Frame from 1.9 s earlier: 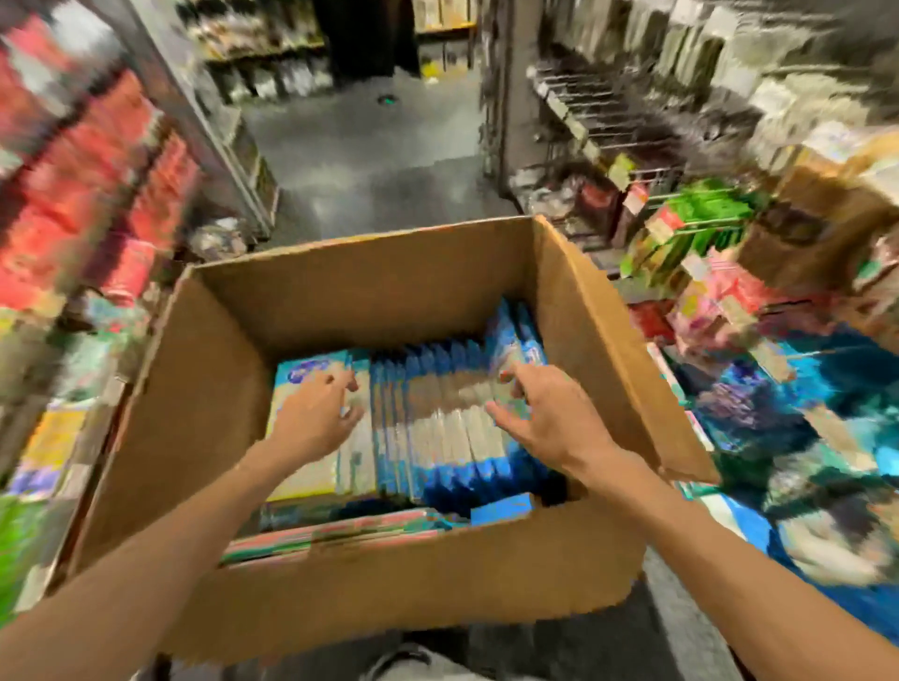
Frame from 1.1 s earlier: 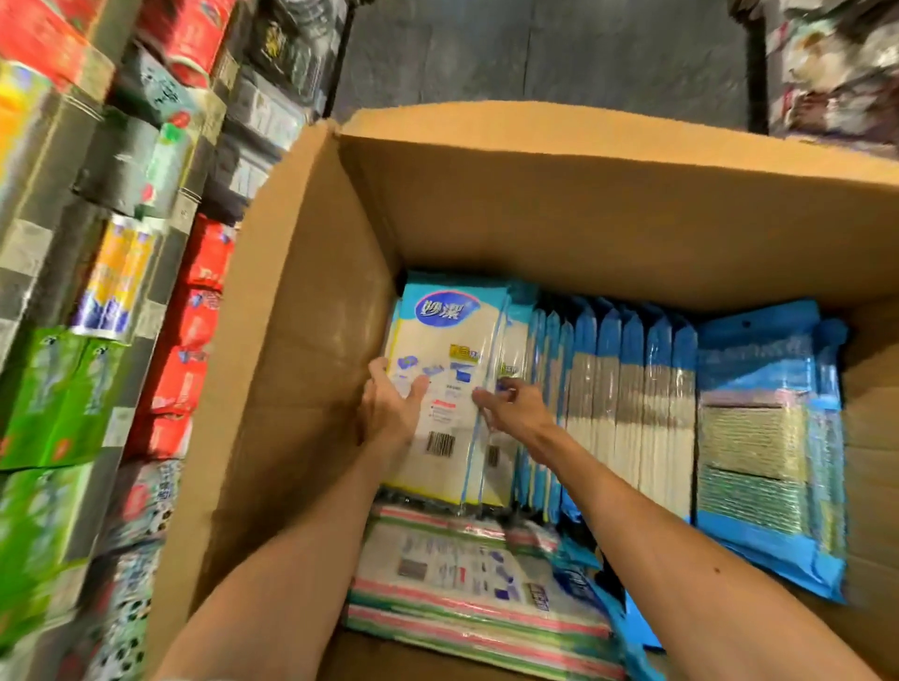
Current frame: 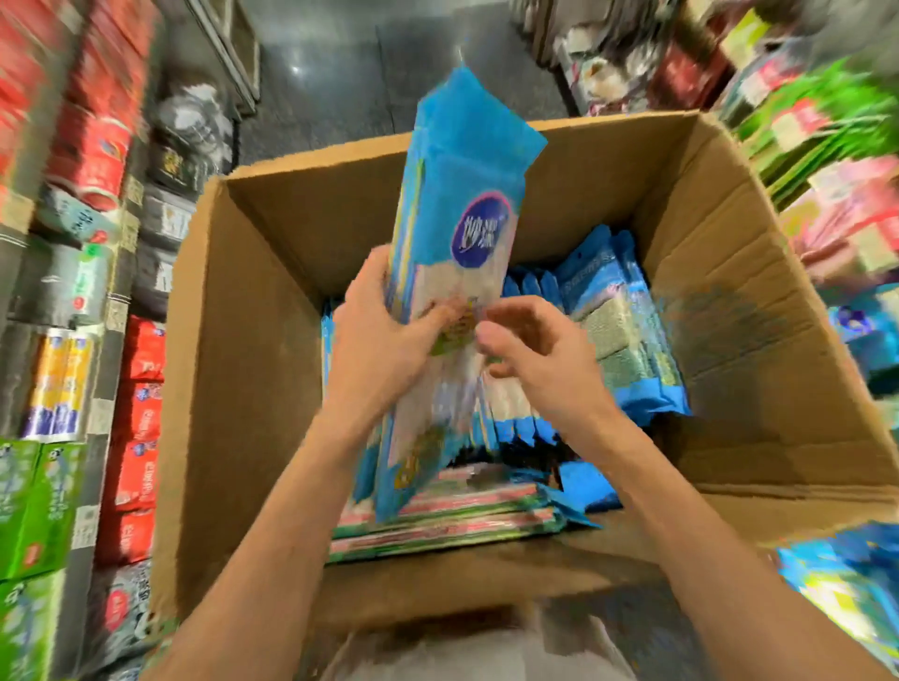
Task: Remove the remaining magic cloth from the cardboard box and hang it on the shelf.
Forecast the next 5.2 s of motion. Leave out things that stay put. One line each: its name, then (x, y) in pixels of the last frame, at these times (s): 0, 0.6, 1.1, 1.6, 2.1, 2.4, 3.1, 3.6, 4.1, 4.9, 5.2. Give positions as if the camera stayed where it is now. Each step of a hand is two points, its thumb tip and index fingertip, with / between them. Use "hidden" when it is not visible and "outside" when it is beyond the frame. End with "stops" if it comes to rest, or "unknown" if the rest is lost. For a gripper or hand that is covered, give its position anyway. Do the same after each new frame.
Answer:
teal and white magic cloth pack: (452, 295) outside hidden hidden hidden hidden hidden hidden hidden hidden hidden

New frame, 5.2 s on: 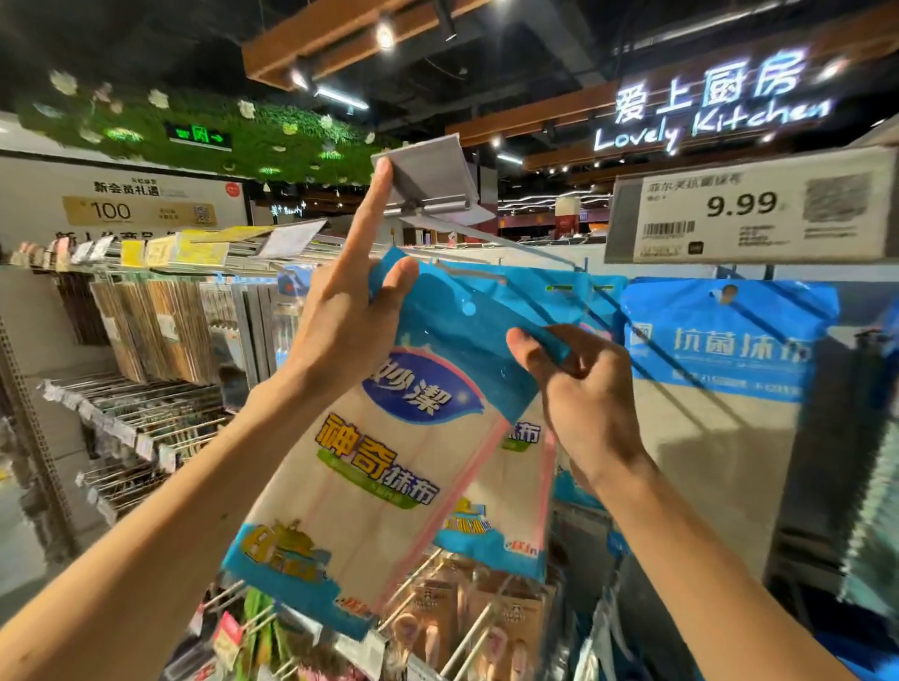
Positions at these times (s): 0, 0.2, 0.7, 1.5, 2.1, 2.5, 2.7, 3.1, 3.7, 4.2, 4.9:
teal and white magic cloth pack: (386, 449) (484, 458) (468, 420) (473, 421) (542, 387) (554, 379) (554, 395) (547, 379) stops
9.99 price tag holder with red sign: (426, 175) (422, 178) (419, 179) (422, 214) stops
left hand: (408, 257)/(383, 154) (413, 271)/(373, 163) (368, 245)/(354, 174) (453, 383)/(392, 310) (528, 369)/(495, 314) (537, 373)/(518, 314) (531, 414)/(535, 380) outside unknown
right hand: (509, 324)/(511, 340) (527, 293)/(527, 301) (493, 250)/(493, 262) (505, 384)/(575, 340) (559, 369)/(590, 330) (570, 397)/(604, 333) (571, 445)/(590, 397) outside unknown

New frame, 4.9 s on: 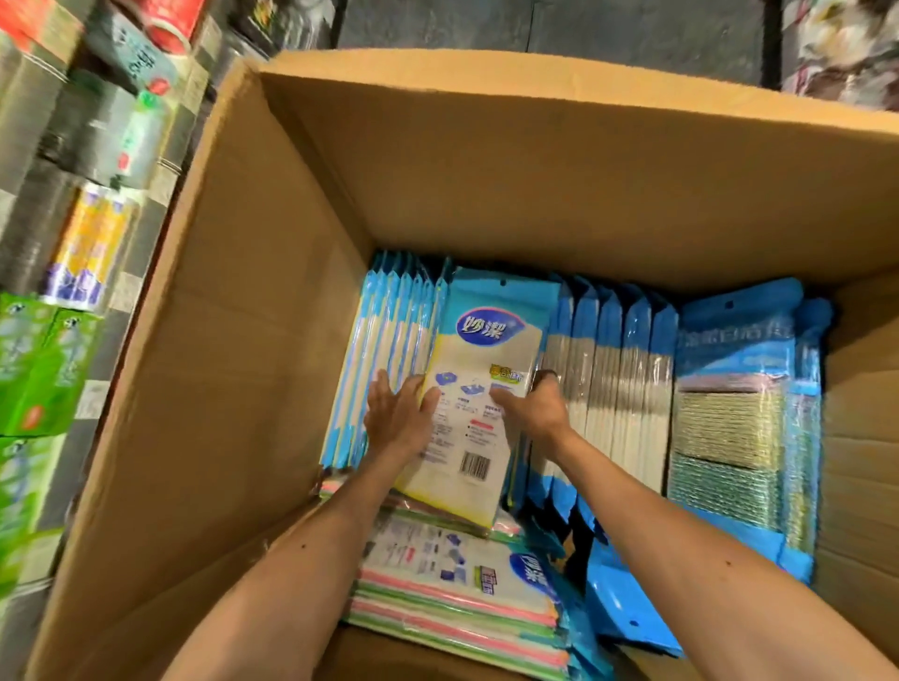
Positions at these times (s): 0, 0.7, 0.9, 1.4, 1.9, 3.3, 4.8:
teal and white magic cloth pack: (475, 393) (494, 399) (498, 403) (527, 423) outside hidden hidden
teal and white magic cloth pack: (351, 362) (351, 362) (373, 365) (376, 407) hidden hidden hidden
left hand: (433, 390)/(420, 376) (379, 369)/(367, 376) (384, 376)/(370, 374) (379, 351)/(378, 361) unknown
right hand: (488, 394)/(508, 392) (512, 390)/(528, 378) (515, 392)/(532, 378) (536, 403)/(558, 374) outside/(720, 585) unknown

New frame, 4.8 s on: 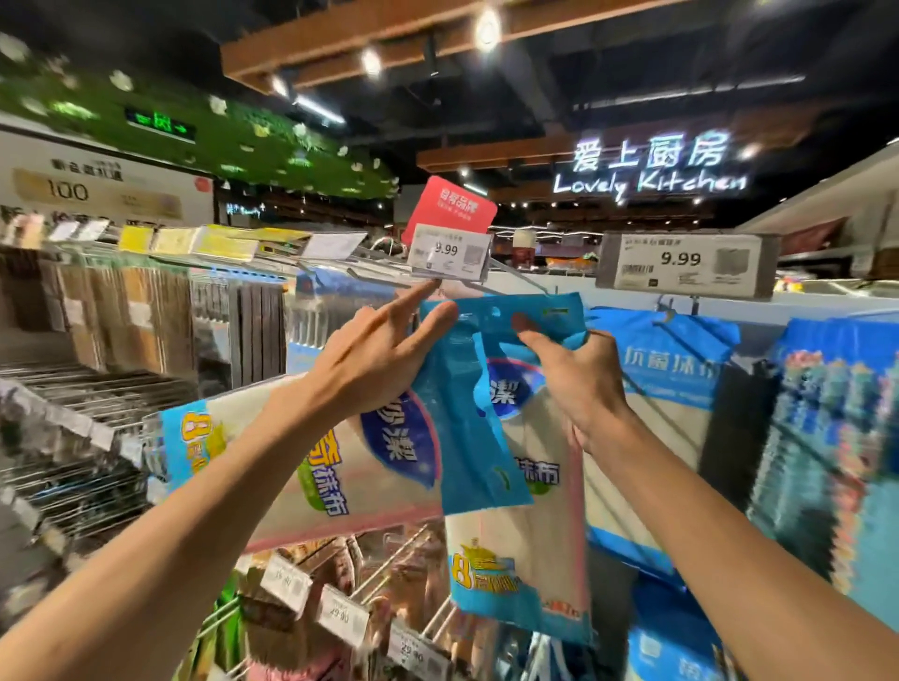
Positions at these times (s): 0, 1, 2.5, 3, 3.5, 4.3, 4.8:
teal and white magic cloth pack: (523, 470) (503, 449) hidden hidden hidden hidden hidden
teal and white magic cloth pack: (351, 452) (335, 392) (464, 426) (467, 438) (471, 402) (522, 402) (543, 425)
9.99 price tag holder with red sign: (449, 236) (452, 211) (459, 211) (461, 209) (449, 233) stops
left hand: (454, 306)/(441, 270) (441, 258)/(438, 196) (428, 270)/(434, 197) (427, 277)/(429, 200) (431, 344)/(412, 311) (493, 383)/(485, 353) outside
right hand: (515, 318)/(520, 321) (480, 278)/(484, 289) (487, 287)/(493, 291) (476, 279)/(482, 281) (498, 392)/(538, 360) (556, 426)/(582, 398) outside

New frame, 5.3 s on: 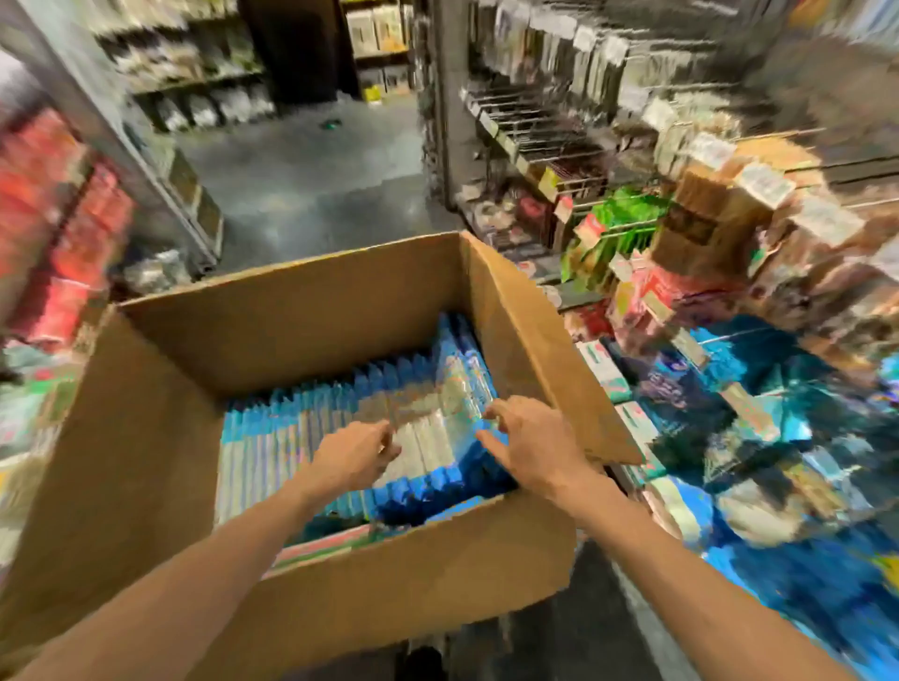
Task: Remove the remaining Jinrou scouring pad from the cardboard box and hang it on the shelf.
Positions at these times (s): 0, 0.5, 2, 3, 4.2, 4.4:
blue Jinrou scouring pad pack: (455, 386) (455, 386) (493, 395) hidden hidden hidden
blue Jinrou scouring pad pack: (480, 376) (480, 376) (553, 503) hidden hidden hidden
left hand: (398, 445)/(382, 449) (402, 437)/(400, 439) (462, 374)/(458, 345) unknown
right hand: (479, 436)/(490, 428) (447, 419)/(486, 388) (553, 452)/(524, 427) unknown

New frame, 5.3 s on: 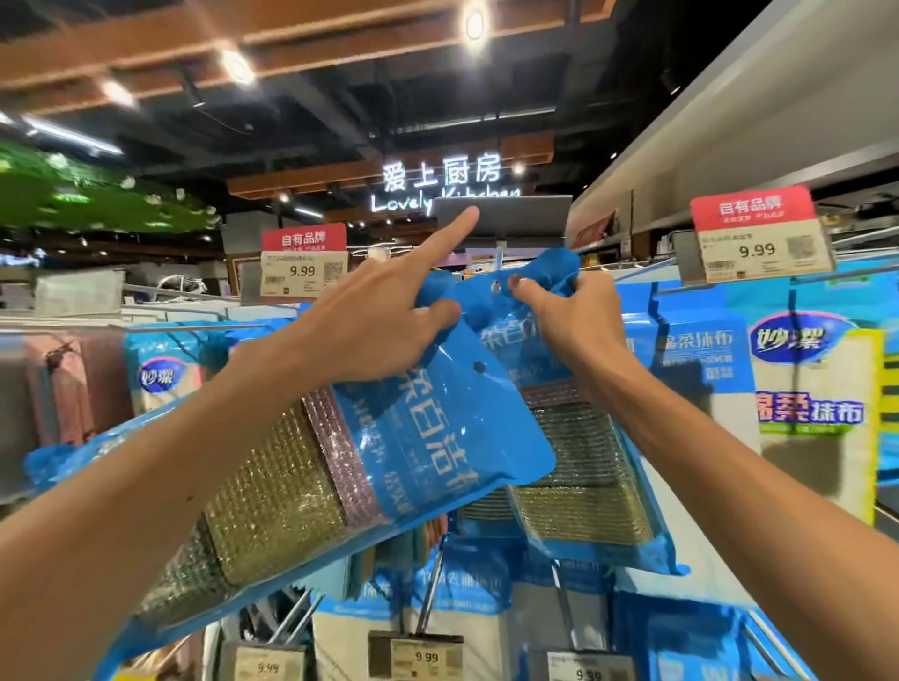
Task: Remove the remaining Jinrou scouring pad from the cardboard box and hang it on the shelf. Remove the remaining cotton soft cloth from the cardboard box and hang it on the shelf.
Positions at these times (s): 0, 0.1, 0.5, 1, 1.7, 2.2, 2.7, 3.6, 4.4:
blue Jinrou scouring pad pack: (309, 470) (316, 470) (353, 474) (514, 462) (499, 440) (512, 436) hidden hidden hidden
blue Jinrou scouring pad pack: (569, 428) (561, 432) (525, 440) hidden hidden hidden hidden hidden hidden
7.99 price tag holder with red sign: (501, 219) (502, 220) (504, 217) (504, 217) (511, 248) (511, 248) hidden hidden hidden
left hand: (459, 293)/(476, 193) (459, 293)/(473, 191) (463, 289)/(475, 189) (470, 285)/(471, 194) (480, 376)/(465, 340) (463, 420)/(454, 379) unknown
right hand: (513, 269)/(527, 297) (510, 276)/(522, 307) (576, 305)/(579, 325) (545, 291)/(541, 303) (526, 367)/(560, 331) (537, 455)/(560, 417) unknown

